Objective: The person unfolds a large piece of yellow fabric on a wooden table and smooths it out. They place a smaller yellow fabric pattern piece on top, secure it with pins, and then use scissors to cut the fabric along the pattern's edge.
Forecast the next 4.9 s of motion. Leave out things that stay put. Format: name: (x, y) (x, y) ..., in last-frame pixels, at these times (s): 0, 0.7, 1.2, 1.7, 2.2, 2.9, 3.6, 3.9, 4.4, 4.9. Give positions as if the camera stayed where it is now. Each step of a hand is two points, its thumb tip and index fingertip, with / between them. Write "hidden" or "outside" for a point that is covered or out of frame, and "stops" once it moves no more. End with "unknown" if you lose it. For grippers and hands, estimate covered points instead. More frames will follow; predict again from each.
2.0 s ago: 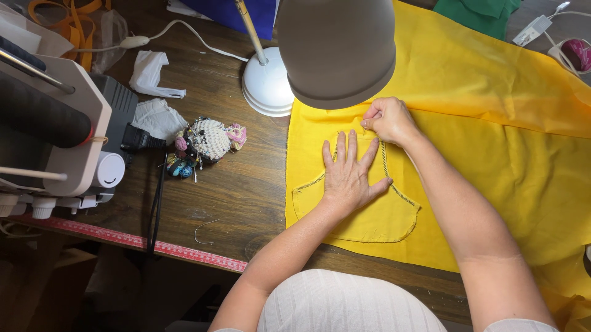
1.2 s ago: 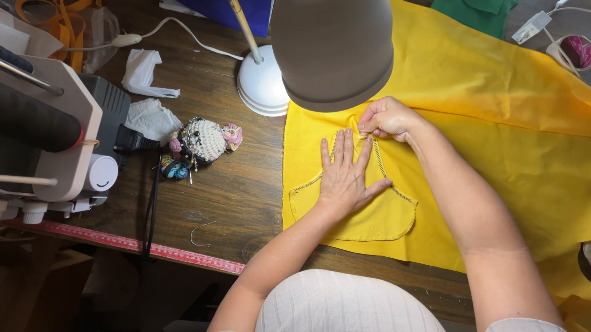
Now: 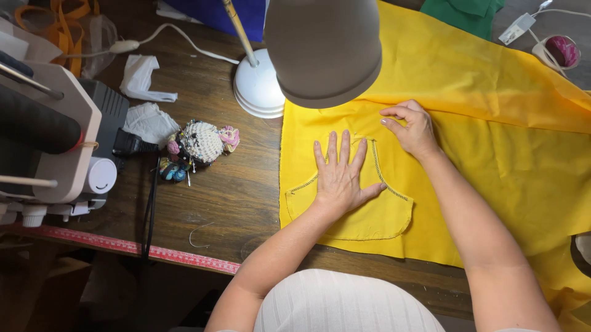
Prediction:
left hand: (385, 186)/(364, 143) (376, 199)/(352, 143) (380, 206)/(348, 143) (380, 207)/(349, 144) (378, 207)/(356, 146) (377, 207)/(363, 151) stops
right hand: (382, 120)/(382, 111) (358, 164)/(361, 140) (365, 141)/(359, 136) (351, 135)/(355, 134) (372, 127)/(376, 125) (372, 142)/(372, 141) (372, 144)/(371, 150) (371, 143)/(370, 146) (368, 143)/(366, 145) (366, 142)/(363, 143)

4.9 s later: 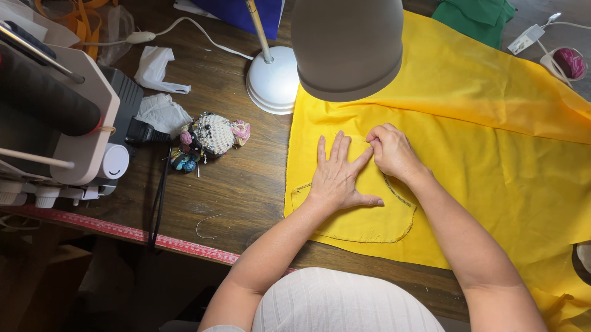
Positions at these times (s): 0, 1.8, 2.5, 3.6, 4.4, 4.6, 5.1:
left hand: (383, 204)/(371, 150) (342, 240)/(334, 199) (314, 222)/(301, 196) (299, 220)/(289, 197) (318, 216)/(300, 182) (374, 220)/(363, 173) (407, 213)/(389, 164)
right hand: (374, 142)/(371, 143) outside (399, 235)/(413, 209) (362, 263)/(362, 230) (367, 266)/(382, 222) (365, 265)/(385, 223) (475, 312)/(482, 274)

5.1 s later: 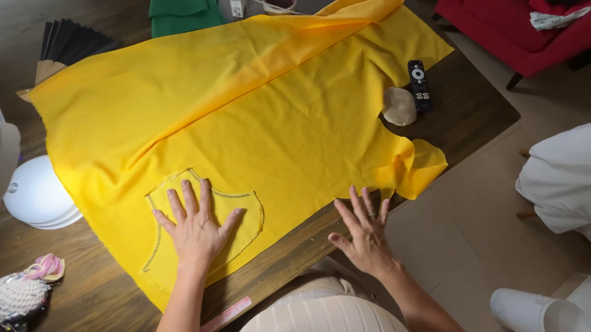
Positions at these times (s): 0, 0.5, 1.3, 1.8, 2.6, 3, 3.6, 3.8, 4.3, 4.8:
crocheted pincushion: (20, 297) (20, 297) outside outside outside (4, 297) (16, 288) stops
left hand: (243, 208)/(204, 181) (255, 246)/(218, 216) (58, 307)/outside (49, 303)/outside (134, 269)/(105, 265) (54, 289)/outside (59, 286)/outside (61, 287)/outside (60, 296)/outside (233, 275)/(226, 258)
right hand: (334, 238)/(334, 200) (243, 228)/(236, 216) (13, 312)/(3, 314) (12, 327)/(18, 324) (205, 235)/(212, 231) (47, 257)/(55, 249) (27, 288)/(12, 286) (23, 295)/(10, 290) (34, 290)/(26, 291) (238, 245)/(243, 239)

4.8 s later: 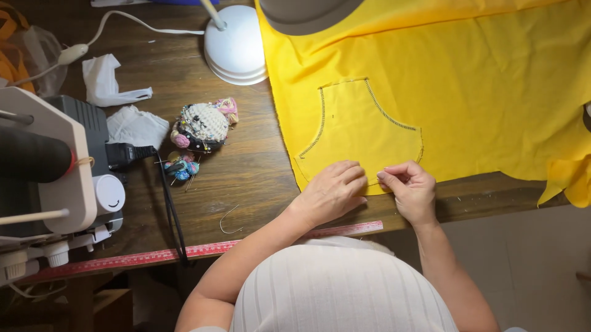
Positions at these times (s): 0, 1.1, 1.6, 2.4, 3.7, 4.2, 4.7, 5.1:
left hand: (365, 199)/(367, 180) (367, 203)/(374, 184) (368, 203)/(374, 184) (366, 205)/(363, 187) (360, 179)/(361, 177) (347, 189)/(345, 177) (385, 198)/(384, 152) (358, 132)/(352, 100)
right hand: (380, 174)/(386, 170) (384, 177)/(389, 177) (385, 182)/(389, 179) (379, 182)/(384, 181) (380, 181)/(383, 181) (380, 190)/(388, 166) (387, 200)/(395, 168) (344, 167)/(362, 124)

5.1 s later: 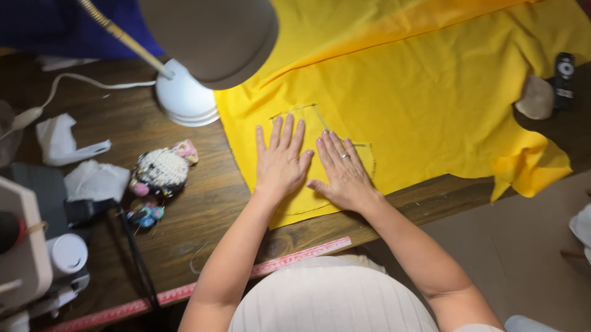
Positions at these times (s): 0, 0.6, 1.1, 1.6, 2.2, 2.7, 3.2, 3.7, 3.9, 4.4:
large yellow fabric: (388, 88) (388, 88) (395, 65) (376, 78) (411, 78) (400, 111) (408, 101) (396, 108) (388, 104) (314, 104)
small yellow pattern piece: (309, 161) (309, 161) (309, 161) (309, 161) (338, 160) (361, 193) (352, 160) (360, 181) (359, 177) (361, 150)
round beige fabric weight: (536, 97) (536, 97) (515, 107) (531, 81) (472, 81) (417, 124) (516, 69) (570, 90) stops
left hand: (313, 151)/(304, 122) (374, 150)/(363, 113) (384, 150)/(366, 110) (378, 150)/(366, 111) (413, 157)/(380, 122) (385, 154)/(361, 130) (354, 102)/(325, 76) (367, 132)/(332, 128) (364, 124)/(345, 110) (342, 55)/(333, 52)
right hand: (304, 186)/(318, 142) (485, 126)/(523, 102) (508, 43)/(542, 29) (481, 73)/(476, 50) (484, 84)/(486, 68) (426, 114)/(417, 116) (528, 61)/(533, 49) (586, 46)/outside (466, 52)/(485, 28) (399, 36)/(396, 25)

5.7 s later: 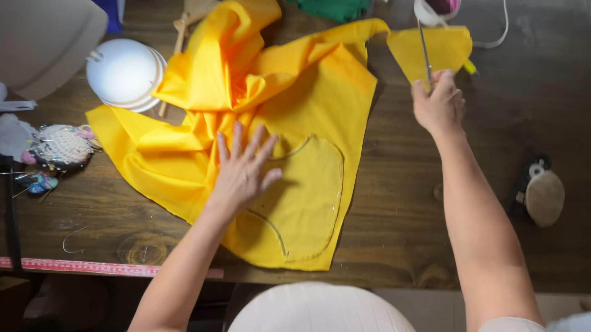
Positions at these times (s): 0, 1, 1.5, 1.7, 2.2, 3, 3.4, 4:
large yellow fabric: (235, 129) (248, 108) (237, 124) (241, 125) (241, 125) (239, 138) (242, 135) (243, 134)
small yellow pattern piece: (297, 196) (308, 155) (302, 187) (313, 197) stops
metal scissors: (428, 69) (329, 297) (339, 318) (331, 324) (300, 330) (303, 283) (315, 271) (310, 272)
left hand: (282, 174)/(277, 137) (190, 199)/(189, 205) (257, 268)/(299, 232) (296, 272)/(333, 233) (267, 272)/(296, 228) (287, 263)/(286, 261) (284, 266)/(285, 264) (283, 268)/(283, 266)
right hand: (416, 83)/(433, 82) (332, 311)/(312, 312) (312, 317)/(320, 329) outside/(316, 320) outside/(292, 313) (292, 285)/(279, 273) (310, 267)/(293, 263) (301, 266)/(286, 268)

